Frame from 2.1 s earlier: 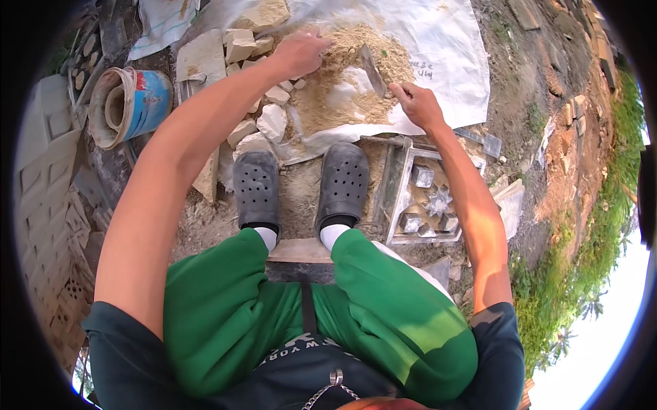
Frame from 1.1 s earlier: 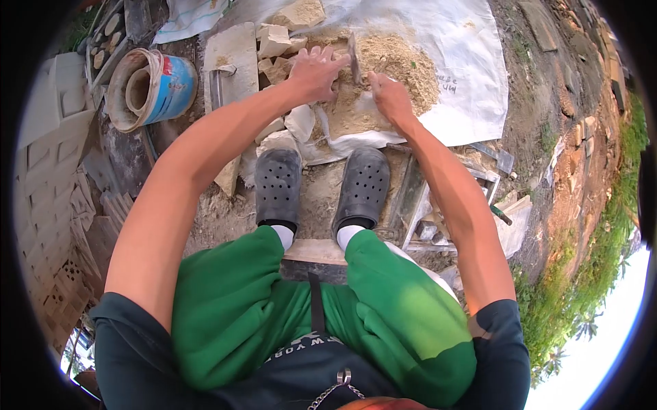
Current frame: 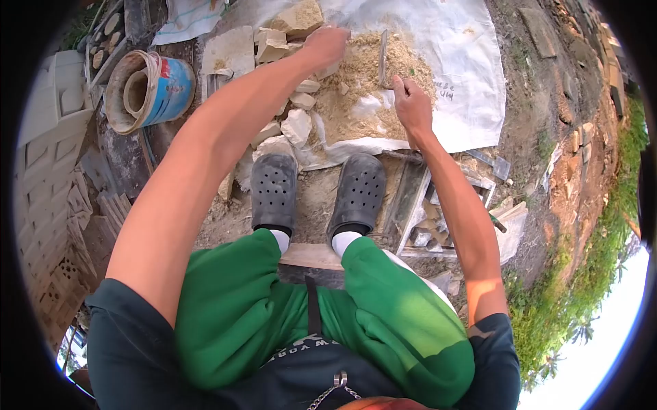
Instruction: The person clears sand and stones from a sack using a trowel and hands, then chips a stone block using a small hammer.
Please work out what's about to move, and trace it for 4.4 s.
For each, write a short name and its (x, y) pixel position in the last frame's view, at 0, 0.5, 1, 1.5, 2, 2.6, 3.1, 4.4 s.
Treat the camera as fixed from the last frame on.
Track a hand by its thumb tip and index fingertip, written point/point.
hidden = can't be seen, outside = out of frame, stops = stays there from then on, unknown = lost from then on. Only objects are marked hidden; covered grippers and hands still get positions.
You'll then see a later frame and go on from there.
metal trowel with wooden handle: (386, 76) (391, 78) (387, 79) (370, 85) (366, 89) (349, 96) (333, 99) (374, 87)
pale stone block: (297, 127) (297, 127) (297, 127) (297, 127) (327, 137) (323, 147) stops
left hand: (345, 42)/(343, 39) (341, 58)/(339, 52) (326, 82)/(331, 65) (331, 94)/(324, 84) (337, 126)/(336, 118) (318, 112)/(321, 88) (315, 128)/(320, 115) (318, 137)/(320, 118)
right hand: (395, 78)/(400, 94) (399, 82)/(402, 97) (394, 83)/(400, 99) (378, 90)/(387, 99) (379, 92)/(383, 99) (361, 92)/(362, 99) (345, 90)/(356, 105) (389, 84)/(394, 101)

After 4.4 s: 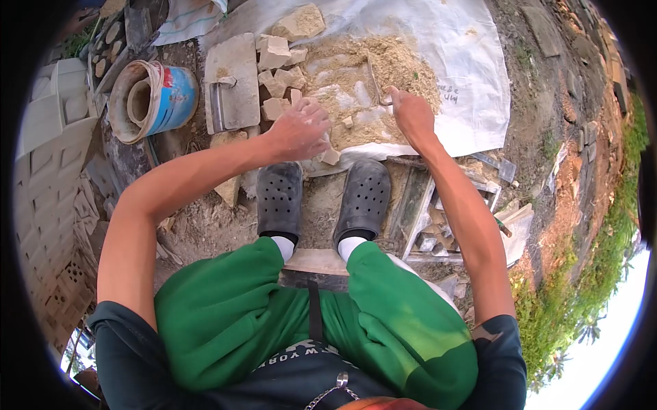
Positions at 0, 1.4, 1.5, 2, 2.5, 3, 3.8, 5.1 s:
metal trowel with wooden handle: (378, 92) (406, 122) (403, 126) (394, 124) (380, 134) (375, 139) (380, 98) (404, 69)
pale stone block: (330, 156) (342, 136) (338, 122) (324, 100) (323, 97) (327, 94) (320, 92) (341, 95)
left hand: (322, 144)/(323, 125) (341, 141)/(351, 119) (340, 131)/(344, 108) (321, 106)/(334, 78) (316, 108)/(328, 84) (316, 98)/(322, 86) (312, 99)/(311, 86) (335, 100)/(338, 84)
right hand: (392, 90)/(398, 106) (417, 109)/(424, 121) (413, 112)/(422, 124) (403, 110)/(414, 123) (386, 115)/(399, 125) (381, 122)/(395, 131) (394, 91)/(396, 108) (412, 101)/(407, 83)

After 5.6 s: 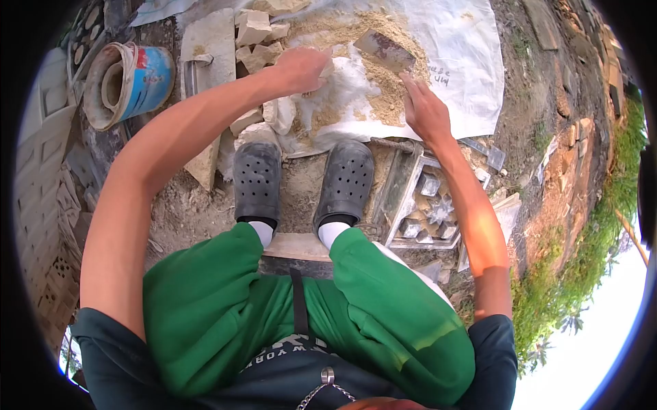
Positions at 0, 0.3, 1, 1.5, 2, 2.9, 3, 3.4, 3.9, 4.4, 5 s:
metal trowel with wooden handle: (392, 59) (386, 76) (394, 66) (383, 94) (406, 116) (417, 120) (423, 121) (451, 118) (450, 124) stops
small hammer with wooden handle: (483, 151) (483, 151) (483, 151) (483, 151) (488, 155) (482, 149) (484, 148) (517, 151) (527, 121) (403, 94) (380, 70)
pale stone block: (324, 70) (322, 68) (323, 58) (328, 47) (340, 76) (334, 76) (334, 76) (334, 76) (335, 81) (325, 81) (318, 82)
left hand: (319, 80)/(323, 56) (321, 77)/(320, 56) (330, 74)/(314, 51) (329, 65)/(318, 40) (334, 88)/(334, 72) (377, 98)/(368, 87) (389, 103)/(378, 92) (432, 91)/(429, 88) (339, 91)/(337, 64) (325, 94)/(320, 75) (320, 95)/(316, 77)
right hand: (410, 99)/(402, 77) (411, 106)/(397, 85) (406, 99)/(405, 72) (408, 110)/(399, 92) (477, 141)/(477, 137) (474, 147)/(471, 127) (477, 151)/(475, 137) (516, 154)/(511, 152) (567, 117)/(566, 102) (452, 71)/(418, 105) (379, 29)/(375, 67)

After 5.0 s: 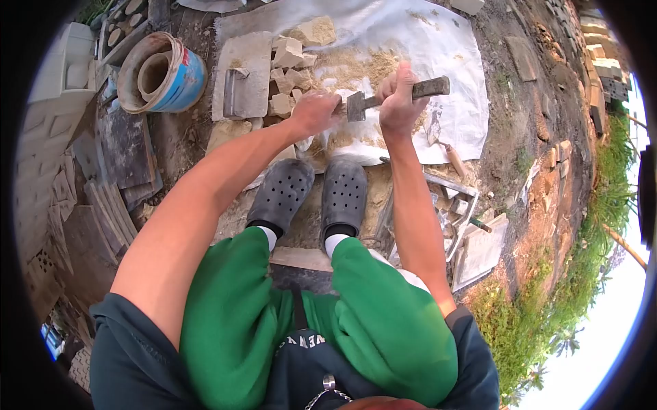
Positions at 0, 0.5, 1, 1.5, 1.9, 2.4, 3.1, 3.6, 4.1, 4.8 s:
small hammer with wooden handle: (395, 96) (449, 88) (485, 88) (437, 79) (405, 96) (424, 99) (406, 107) (447, 109) (426, 119) (403, 118)
pale stone block: (341, 106) (348, 103) (349, 107) (349, 106) (344, 107) (348, 106) (350, 112) stops
left hand: (339, 118)/(337, 103) (339, 119)/(336, 103) (338, 120)/(336, 103) (339, 121)/(335, 106) (338, 121)/(332, 107) (336, 120)/(333, 104) (356, 126)/(352, 101) (364, 122)/(357, 106) (357, 125)/(353, 106) (352, 126)/(350, 103)
right hand: (403, 63)/(398, 90) (487, 48)/(469, 85) (536, 52)/(513, 90) (450, 44)/(434, 74) (417, 67)/(405, 91) (442, 72)/(425, 96) (413, 80)/(404, 105) (480, 79)/(470, 114) (454, 90)/(440, 120) (415, 93)/(400, 119)

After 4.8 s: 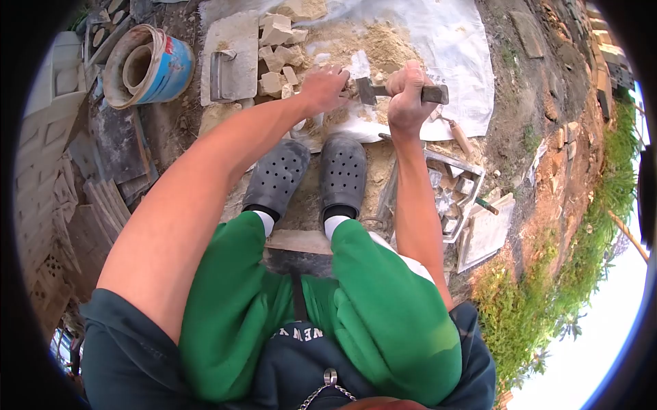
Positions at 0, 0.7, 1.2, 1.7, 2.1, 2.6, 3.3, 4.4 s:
small hammer with wooden handle: (400, 91) (454, 79) (430, 82) (432, 84) (413, 85) stops
pale stone block: (347, 90) (357, 88) (365, 86) (354, 87) (351, 89) (341, 91) stops
left hand: (348, 102)/(345, 78) (361, 93)/(360, 78) (367, 90)/(361, 86) (360, 93)/(355, 85) (353, 106)/(350, 81) (347, 104)/(345, 79) (343, 102)/(343, 76) (340, 101)/(340, 75)
right hand: (412, 63)/(397, 92) (491, 49)/(480, 83) (453, 54)/(447, 82) (460, 58)/(450, 89) (430, 60)/(423, 90) (441, 60)/(425, 94) (436, 63)/(424, 95) (430, 53)/(419, 89)

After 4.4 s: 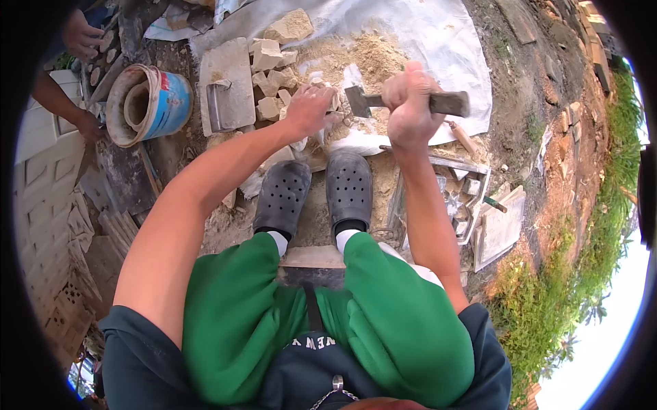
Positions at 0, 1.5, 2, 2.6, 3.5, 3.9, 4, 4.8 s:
small hammer with wooden handle: (402, 101) (379, 96) (396, 86) (384, 100) (398, 99) (406, 97) (385, 106) (432, 122)
pale stone block: (333, 107) (326, 108) (342, 105) (331, 104) (331, 111) (332, 110) (333, 110) (357, 123)
left hand: (337, 118)/(334, 92) (329, 118)/(325, 83) (344, 110)/(332, 91) (335, 119)/(330, 85) (336, 118)/(323, 97) (335, 119)/(323, 97) (336, 119)/(324, 98) (353, 135)/(362, 124)
right hand: (411, 65)/(405, 103) (369, 68)/(364, 87) (409, 48)/(414, 84) (394, 66)/(390, 103) (422, 61)/(410, 98) (432, 60)/(423, 100) (404, 68)/(396, 105) (469, 93)/(460, 127)

